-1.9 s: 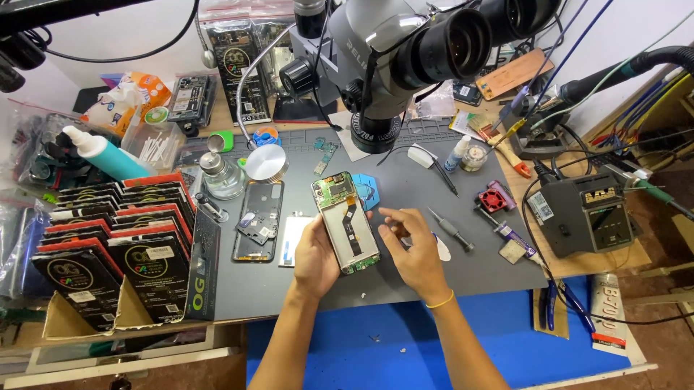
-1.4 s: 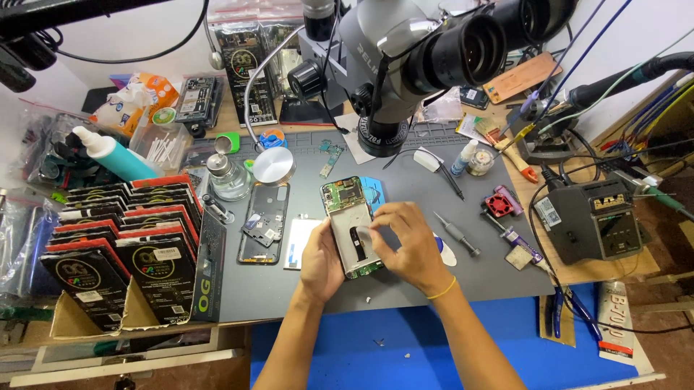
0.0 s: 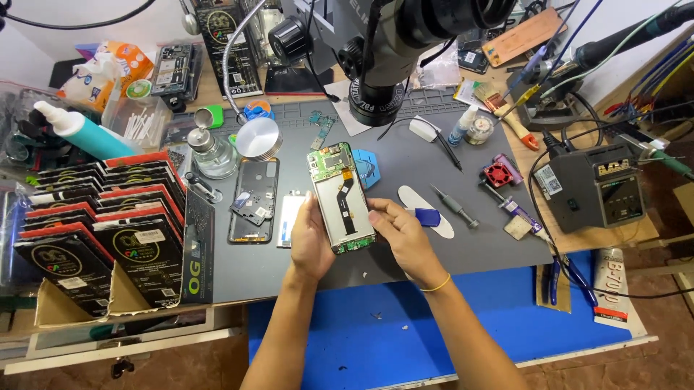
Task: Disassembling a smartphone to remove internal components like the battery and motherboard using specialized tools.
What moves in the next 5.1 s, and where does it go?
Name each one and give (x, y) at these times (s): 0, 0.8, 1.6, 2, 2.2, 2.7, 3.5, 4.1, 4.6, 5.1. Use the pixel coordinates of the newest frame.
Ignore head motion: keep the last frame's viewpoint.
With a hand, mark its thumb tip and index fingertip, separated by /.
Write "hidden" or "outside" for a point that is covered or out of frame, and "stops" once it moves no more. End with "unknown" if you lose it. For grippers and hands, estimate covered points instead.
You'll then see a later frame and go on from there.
opened smartphone frame with screen: (342, 199) (365, 202) (367, 216) (365, 213) (362, 211) (359, 207) (357, 213) stops
phone motherboard: (331, 163) (360, 165) (366, 179) (362, 177) (358, 176) (353, 172) (341, 185) stops
small green charging board: (355, 245) (371, 247) (369, 261) (368, 259) (368, 256) (368, 251) (378, 252) stops
left hand: (310, 196)/(331, 177) (338, 185)/(324, 165) (352, 207)/(357, 182) (355, 209)/(354, 181) (353, 209)/(351, 180) (352, 211)/(347, 179) (346, 203)/(351, 186) (345, 200)/(352, 189) stops
right hand: (372, 210)/(361, 202) (395, 220)/(384, 209) (376, 194)/(381, 160) (388, 177)/(392, 162) (390, 179)/(391, 174) (382, 180)/(382, 180) (371, 181)/(374, 188) (365, 182)/(370, 184) stops

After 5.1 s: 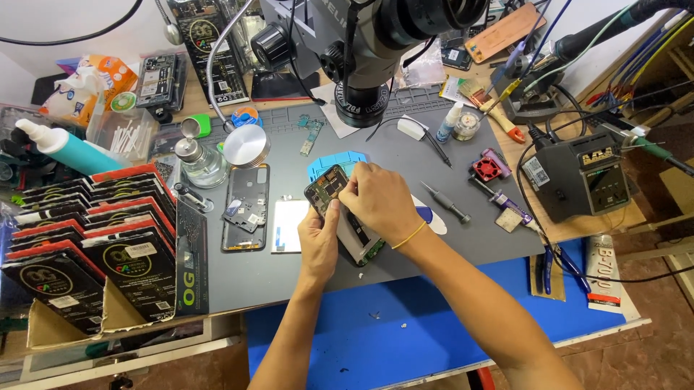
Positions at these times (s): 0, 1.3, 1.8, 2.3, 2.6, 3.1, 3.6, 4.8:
left hand: (334, 199)/(341, 189) (345, 206)/(340, 193) (344, 206)/(340, 193) (344, 206)/(339, 191) (345, 204)/(340, 185) (343, 208)/(336, 189) stops
right hand: (355, 183)/(360, 189) (347, 176)/(338, 169) (341, 170)/(338, 168) (357, 160)/(349, 164) (378, 156)/(362, 186) (366, 162)/(357, 196) (358, 172)/(353, 202) (353, 174)/(349, 171)

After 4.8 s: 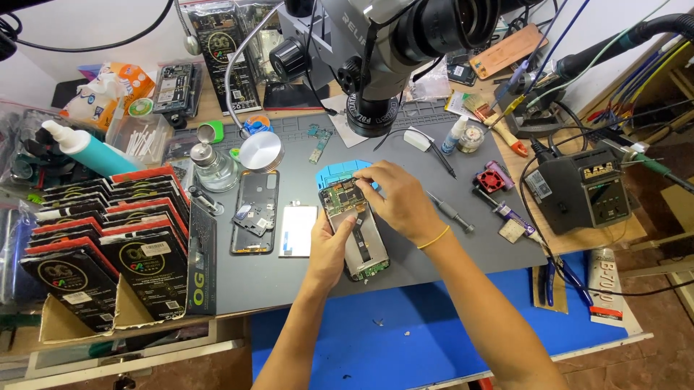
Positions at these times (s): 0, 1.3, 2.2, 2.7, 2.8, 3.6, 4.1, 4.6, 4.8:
opened smartphone frame with screen: (355, 229) (364, 238) (364, 238) (357, 234) (355, 231) (368, 210) (362, 212) (372, 230) (374, 231)
phone motherboard: (343, 197) (357, 202) (357, 204) (348, 198) (345, 196) hidden hidden (350, 193) (353, 196)
small green charging board: (371, 270) (373, 283) (371, 282) (367, 277) (366, 276) hidden hidden (394, 272) (397, 272)
left hand: (354, 216)/(349, 196) (368, 230)/(373, 212) (363, 225)/(367, 203) (356, 221)/(354, 200) (349, 218)/(345, 197) (344, 191)/(332, 173) (328, 196)/(333, 177) (351, 197)/(349, 181) (358, 201)/(354, 182)
right hand: (361, 181)/(358, 178) (379, 191)/(381, 185) (378, 197)/(381, 185) (377, 186)/(380, 181) (380, 197)/(379, 194) (371, 222)/(368, 208) (357, 236)/(359, 212) (382, 219)/(369, 213) (386, 218)/(371, 213)

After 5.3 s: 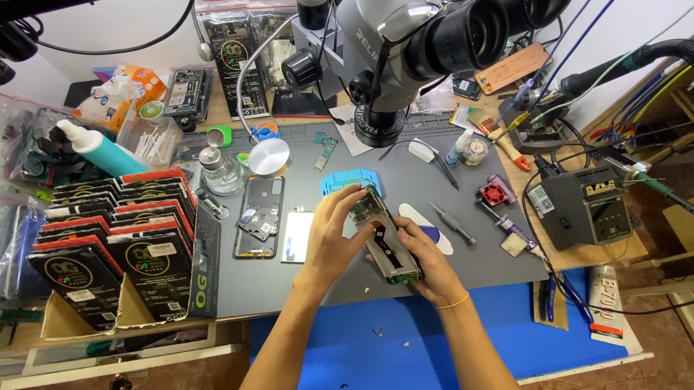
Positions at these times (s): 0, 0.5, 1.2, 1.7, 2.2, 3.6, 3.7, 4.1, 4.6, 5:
opened smartphone frame with screen: (383, 235) (383, 237) (380, 239) (380, 242) (401, 234) (398, 228) (392, 228) (359, 227) (319, 245) (290, 259)
phone motherboard: (364, 206) (365, 207) (364, 203) (355, 200) (338, 178) (355, 187) stops
small green charging board: (404, 278) (403, 280) (392, 287) (391, 287) (411, 281) (404, 275) (400, 275) hidden hidden hidden
left hand: (374, 222)/(366, 191) (376, 217)/(366, 189) (372, 214)/(347, 189) (360, 200)/(357, 197) (328, 168)/(330, 170) (372, 229)/(368, 202) (373, 229)/(371, 205) (364, 223)/(360, 201) (310, 236)/(319, 213) (275, 267)/(288, 224)
right hand: (397, 230)/(381, 219) (389, 239)/(379, 224) (398, 233)/(386, 223) (393, 232)/(381, 221) (421, 226)/(408, 216) (420, 227)/(405, 213) (416, 226)/(401, 212) (362, 243)/(357, 218) (306, 181)/(300, 178) (234, 144)/(228, 140)

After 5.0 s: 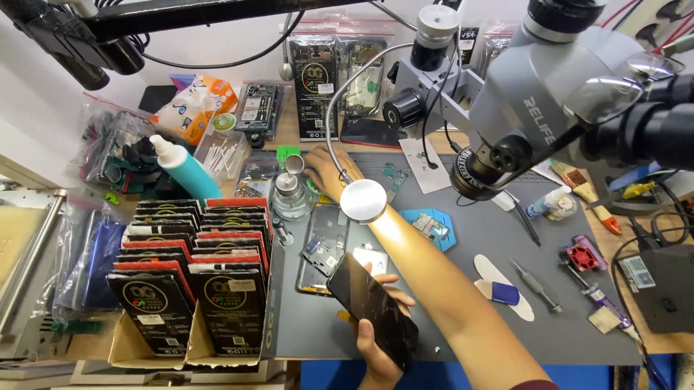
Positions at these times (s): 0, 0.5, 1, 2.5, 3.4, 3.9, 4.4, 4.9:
opened smartphone frame with screen: (373, 309) (367, 306) (393, 295) (427, 283) (433, 283) (430, 280) (434, 282) (446, 292)
green plastic opening tool: (288, 157) (296, 152) (434, 226) (480, 248) (473, 240) (461, 252) (462, 272) (462, 285)
left hand: (362, 319)/(368, 266) (354, 314)/(364, 265) (372, 293)/(400, 252) (396, 259)/(455, 263) (412, 255)/(453, 260) (406, 248)/(448, 255) (410, 251)/(451, 263) (421, 248)/(461, 270)
right hand: (307, 167)/(302, 163) (306, 164)/(296, 138) (435, 246)/(442, 207) (467, 240)/(465, 240) (464, 231)/(463, 236) (449, 246)/(455, 250) (449, 268)/(453, 274) (451, 281)/(457, 288)

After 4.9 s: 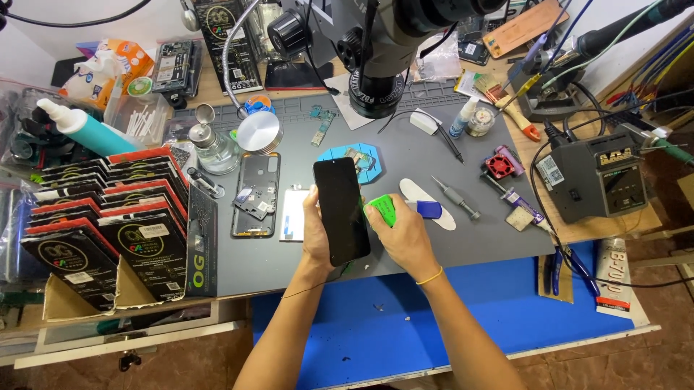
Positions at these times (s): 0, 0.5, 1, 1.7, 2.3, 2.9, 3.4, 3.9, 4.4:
opened smartphone frame with screen: (342, 211) (341, 209) (338, 208) (340, 210) (338, 210) (331, 201) (354, 178) (341, 177) (345, 177)
green plastic opening tool: (381, 210) (381, 212) (377, 216) (384, 232) (391, 212) (406, 214) stops
small green charging board: hidden hidden hidden hidden hidden hidden (368, 245) (367, 235) (372, 229)
left hand: (314, 174)/(352, 188) (313, 180)/(355, 181) (309, 183)/(351, 183) (311, 183)/(353, 183) (305, 183)/(346, 178) (306, 181)/(341, 179) (326, 200)/(324, 166) (326, 205)/(311, 163) (325, 205)/(314, 164)
right hand: (369, 208)/(380, 215) (370, 206)/(377, 214) (367, 212)/(377, 221) (371, 233)/(382, 245) (383, 206)/(388, 217) (352, 262)/(367, 236) (376, 223)/(374, 220) (393, 242)/(380, 225) (397, 227)/(399, 232)

